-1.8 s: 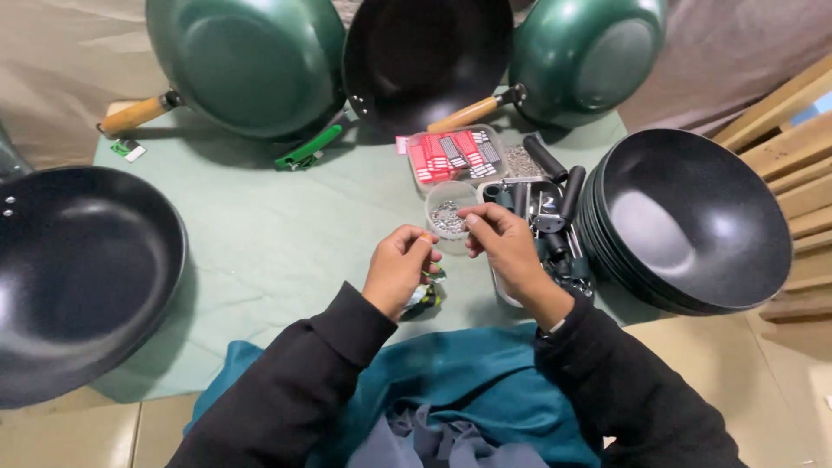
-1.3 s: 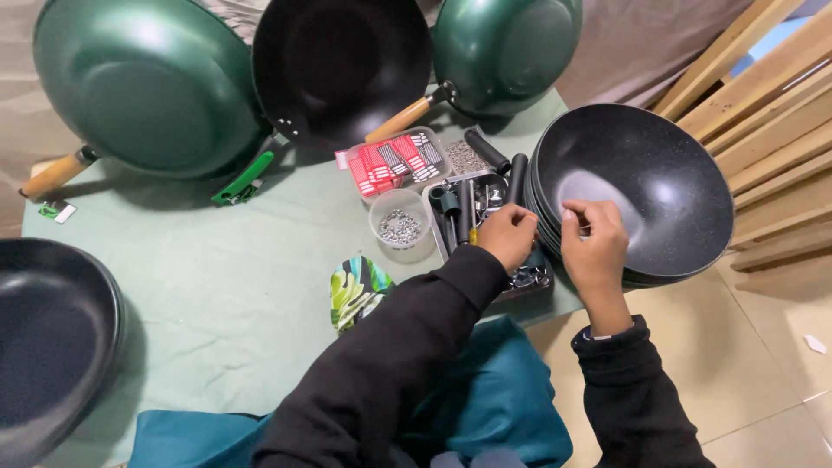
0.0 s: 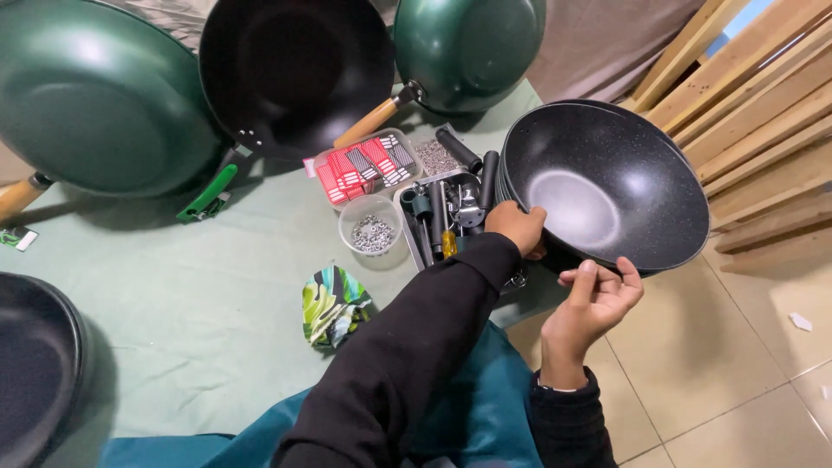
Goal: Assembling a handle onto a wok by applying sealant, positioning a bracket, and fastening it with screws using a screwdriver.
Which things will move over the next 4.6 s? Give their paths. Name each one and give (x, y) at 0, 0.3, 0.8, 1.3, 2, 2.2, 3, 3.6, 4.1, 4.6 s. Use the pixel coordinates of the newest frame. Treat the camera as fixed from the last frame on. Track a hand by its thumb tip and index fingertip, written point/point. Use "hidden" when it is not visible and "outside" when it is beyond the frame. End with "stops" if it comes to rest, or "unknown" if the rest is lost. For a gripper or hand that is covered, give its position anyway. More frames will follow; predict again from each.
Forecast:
black speckled wok without handle: (606, 187) (603, 184) (609, 177) (614, 164) (633, 156) (629, 153) (403, 135) (260, 202) (227, 256) (236, 267)
left hand: (541, 211)/(521, 214) (540, 211)/(527, 219) (539, 220)/(529, 233) (542, 233)/(530, 244) (537, 233)/(537, 248) (528, 238)/(531, 247) (386, 263)/(401, 289) (286, 305)/(310, 327) (281, 338)/(307, 352) (286, 342)/(311, 358)
right hand: (591, 266)/(623, 265) (593, 252)/(638, 267) (590, 236)/(638, 258) (579, 253)/(636, 263) (586, 254)/(620, 254) (573, 261)/(593, 259) (441, 255)/(459, 241) (335, 282)/(350, 266) (301, 306)/(313, 287) (302, 314)/(315, 292)

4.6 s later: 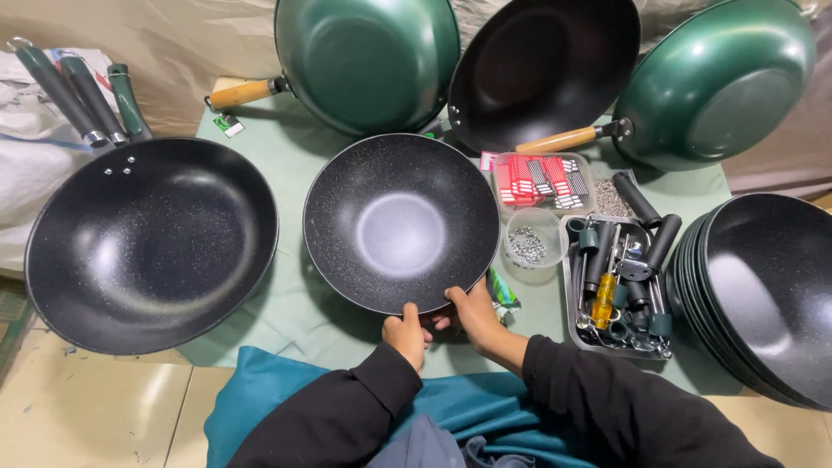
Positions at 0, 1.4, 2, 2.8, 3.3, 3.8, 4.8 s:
black speckled wok without handle: (402, 224) (400, 221) (400, 223) (414, 229) stops
green leaf-patterned cloth: (502, 295) (514, 315) (527, 306) stops
black tubular wok handle: (662, 242) (662, 242) (662, 242) (662, 242) (662, 242) (662, 242) (651, 220)
left hand: (414, 308)/(427, 332) (445, 311)/(459, 326) (457, 312)/(455, 297) (476, 296)/(478, 288) (551, 275)/(556, 265) (589, 273)/(590, 261) (595, 283)/(593, 271)
right hand: (447, 290)/(460, 275) (508, 286)/(512, 282) (468, 282)/(472, 291) (555, 231)/(541, 226) (584, 229)/(575, 224) (625, 249)/(618, 243) (642, 244)/(640, 244)

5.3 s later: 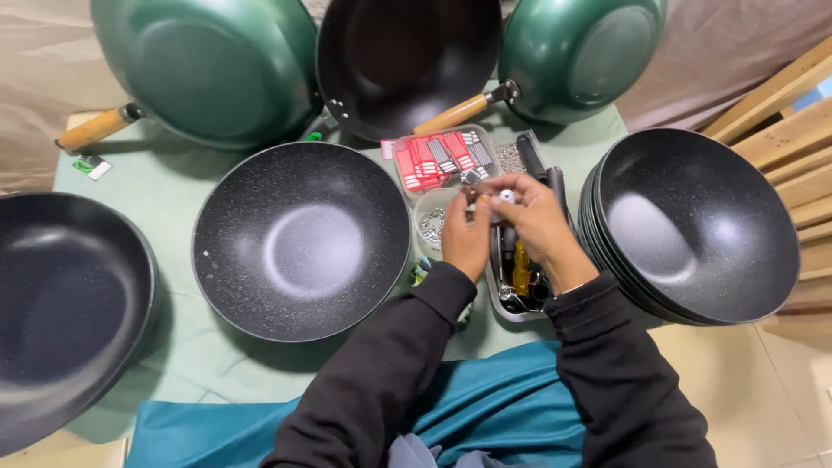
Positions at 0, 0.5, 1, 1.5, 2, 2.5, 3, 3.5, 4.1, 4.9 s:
shiny metal handle bracket: (478, 190) (381, 233) (309, 266) (335, 260) (337, 267) (341, 274) (339, 278) (357, 278) (366, 270) (363, 269)
left hand: (487, 197)/(480, 190) (368, 236)/(381, 229) (311, 265)/(320, 256) (334, 271)/(338, 264) (341, 270)/(344, 269) (340, 275)/(346, 270) (336, 270)/(344, 262) (349, 272)/(361, 259) (355, 277)/(369, 265) (369, 283)/(361, 274)
right hand: (490, 200)/(489, 180) (400, 246)/(392, 215) (304, 276)/(308, 244) (380, 261)/(347, 242) (403, 271)/(392, 275) (335, 290)/(332, 257) (336, 290)/(334, 261) (371, 243)/(361, 231) (378, 242)/(367, 226) (366, 253)/(352, 232)

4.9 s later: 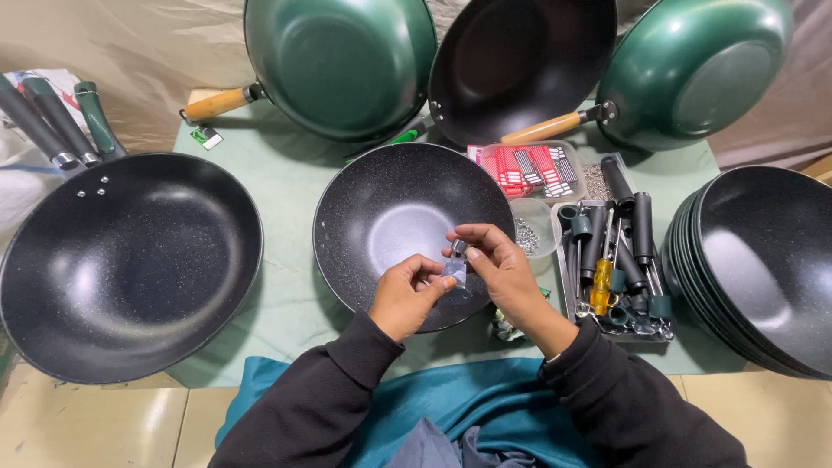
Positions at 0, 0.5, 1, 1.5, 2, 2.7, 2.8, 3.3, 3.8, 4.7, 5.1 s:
shiny metal handle bracket: (456, 265) (455, 271) (445, 265) (448, 268) (441, 262) (446, 262) (443, 262) (428, 251) (431, 250) (382, 231) (300, 216)
left hand: (451, 280)/(443, 271) (441, 264)/(440, 252) (430, 266)/(442, 261) (428, 263)/(439, 266) (426, 269)/(431, 249) (435, 271)/(429, 260) (436, 267)/(429, 255) (420, 263)/(423, 239) (423, 269)/(424, 233) (390, 247)/(399, 235) (320, 224)/(315, 217)
right hand: (467, 250)/(454, 228) (448, 265)/(442, 247) (460, 256)/(449, 249) (459, 258)/(456, 251) (460, 248)/(458, 231) (459, 251)/(453, 229) (463, 247)/(452, 226) (444, 266)/(439, 246) (445, 263)/(443, 244) (428, 288)/(418, 272) (420, 321)/(416, 309)

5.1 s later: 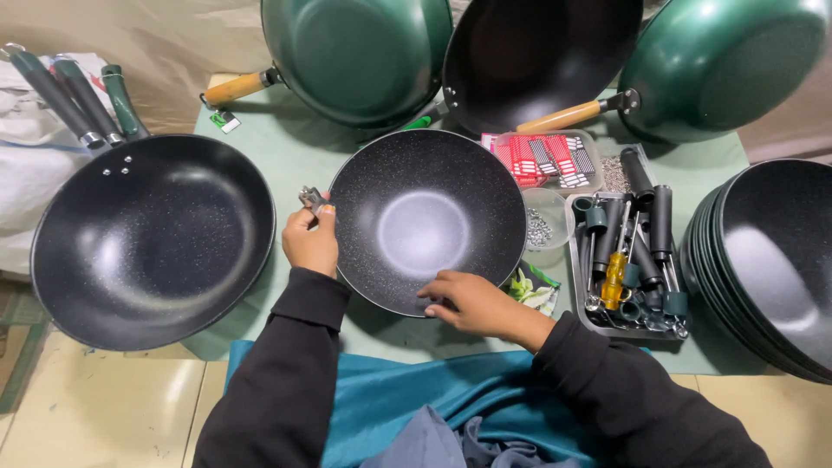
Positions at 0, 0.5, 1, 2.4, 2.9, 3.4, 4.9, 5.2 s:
right hand: (426, 306)/(423, 295) (427, 315)/(422, 304) (432, 322)/(427, 311) (434, 324)/(428, 318) (433, 325)/(427, 315) (486, 222)/(474, 214) (534, 211)/(532, 216) (531, 213)/(529, 214)

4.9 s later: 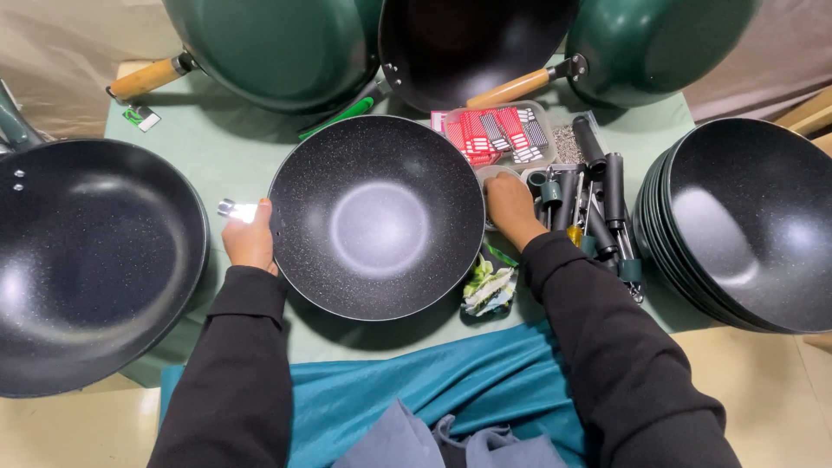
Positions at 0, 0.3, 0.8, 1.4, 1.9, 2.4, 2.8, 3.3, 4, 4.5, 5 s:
black speckled wok without handle: (377, 217) (376, 217) (377, 217) (376, 218) (384, 216) (388, 214) (385, 219) (388, 226) stops
left hand: (268, 203)/(258, 210) (268, 205)/(265, 212) (268, 203)/(272, 215) (252, 200)/(259, 209) (257, 203)/(268, 205) (267, 208)/(270, 209) (261, 210)/(267, 210) (267, 208)/(274, 215) stops
right hand: (491, 191)/(490, 196) (488, 194)/(487, 195) (498, 175)/(496, 181) (494, 198)/(493, 198) (495, 198)/(492, 197) (489, 163)/(493, 164) (351, 323)/(353, 318) (342, 339)/(345, 337) (343, 347)/(350, 343) stops

